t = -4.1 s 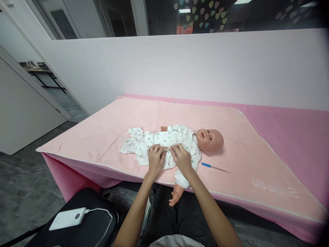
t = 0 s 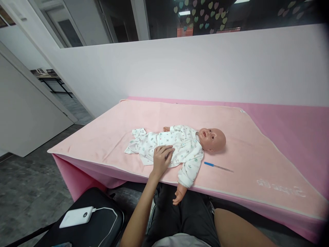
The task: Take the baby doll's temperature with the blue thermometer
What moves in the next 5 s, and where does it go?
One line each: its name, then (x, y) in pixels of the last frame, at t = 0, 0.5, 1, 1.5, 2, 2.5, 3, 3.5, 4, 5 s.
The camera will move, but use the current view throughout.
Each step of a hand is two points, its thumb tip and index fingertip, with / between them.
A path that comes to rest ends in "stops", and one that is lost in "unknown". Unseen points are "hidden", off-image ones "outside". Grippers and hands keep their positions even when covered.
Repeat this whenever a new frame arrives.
blue thermometer: (218, 167) (218, 167) (217, 167) (220, 164) (232, 174) (233, 172) (233, 172) (209, 155) (249, 155) (215, 155)

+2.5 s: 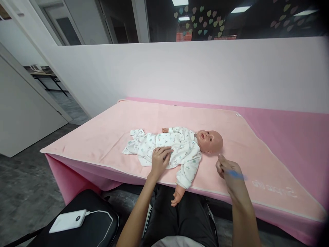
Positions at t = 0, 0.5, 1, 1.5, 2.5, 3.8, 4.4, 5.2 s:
blue thermometer: (231, 173) (231, 172) (207, 156) (246, 156) (214, 156) (211, 164) (215, 164) (215, 164)
left hand: (170, 153)/(174, 152) (170, 153)/(174, 152) (169, 153)/(174, 152) (169, 153)/(174, 151) (169, 153)/(174, 152) (169, 153)/(174, 151) (169, 153)/(174, 151) (190, 146)/(192, 142)
right hand: (218, 156)/(223, 172) (228, 156)/(235, 177) (217, 144)/(221, 161) (218, 142)/(220, 160) (226, 144)/(228, 164) (215, 158)/(214, 157) (191, 145)/(188, 139) (195, 144)/(191, 141)

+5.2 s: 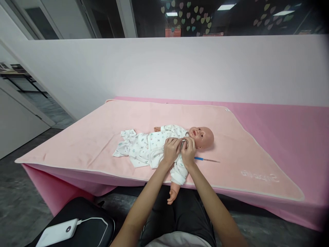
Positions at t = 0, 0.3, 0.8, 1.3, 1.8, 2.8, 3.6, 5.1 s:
left hand: (182, 143)/(184, 140) (179, 142)/(183, 139) (180, 142)/(183, 139) (180, 143)/(183, 140) (180, 144)/(183, 140) (173, 148)/(175, 145) (171, 147)/(173, 143) (172, 148)/(173, 146)
right hand: (187, 142)/(183, 138) (186, 141)/(183, 138) (186, 141)/(184, 140) (185, 142)/(184, 139) (186, 142)/(186, 141) (179, 148)/(175, 142) (176, 146)/(172, 143) (176, 146)/(173, 143)

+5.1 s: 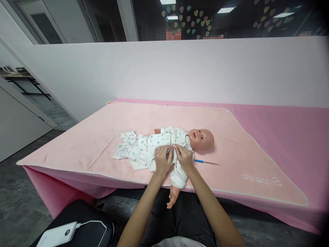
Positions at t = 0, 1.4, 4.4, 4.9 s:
blue thermometer: (207, 163) (207, 163) hidden (183, 135)
white patterned baby onesie: (157, 146) (158, 146) (168, 148) (162, 152)
left hand: (172, 150)/(173, 148) (163, 151)/(163, 149) (171, 132)/(172, 135) (178, 122)/(177, 121)

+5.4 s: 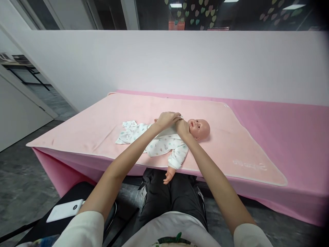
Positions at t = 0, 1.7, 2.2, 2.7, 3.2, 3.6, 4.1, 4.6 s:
left hand: (180, 118)/(179, 117) (164, 120)/(165, 124) stops
right hand: (172, 122)/(175, 120) (206, 120)/(200, 122) (211, 121)/(206, 121) (206, 122)/(203, 121) (212, 122)/(209, 121) (206, 121)/(203, 121) (211, 122)/(208, 122) (207, 120)/(199, 122)

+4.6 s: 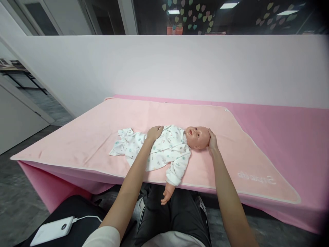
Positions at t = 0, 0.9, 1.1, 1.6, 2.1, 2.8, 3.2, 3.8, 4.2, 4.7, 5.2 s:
left hand: (163, 126)/(163, 130) (163, 126)/(162, 130) (163, 126)/(163, 130) (163, 126)/(163, 130) (163, 126)/(163, 130) (163, 126)/(163, 131) (163, 126)/(163, 130) (163, 126)/(163, 128) (165, 123)/(167, 120) (184, 141)/(183, 138) (168, 123)/(169, 129)
right hand: (209, 128)/(200, 130) (213, 130)/(209, 129) (215, 129)/(210, 126) (207, 130)/(204, 129) (215, 130)/(211, 128) (209, 133)/(207, 130) (208, 130)/(205, 127) (211, 131)/(212, 128) (208, 129)/(205, 130) (208, 129)/(205, 129) (203, 132)/(204, 128)

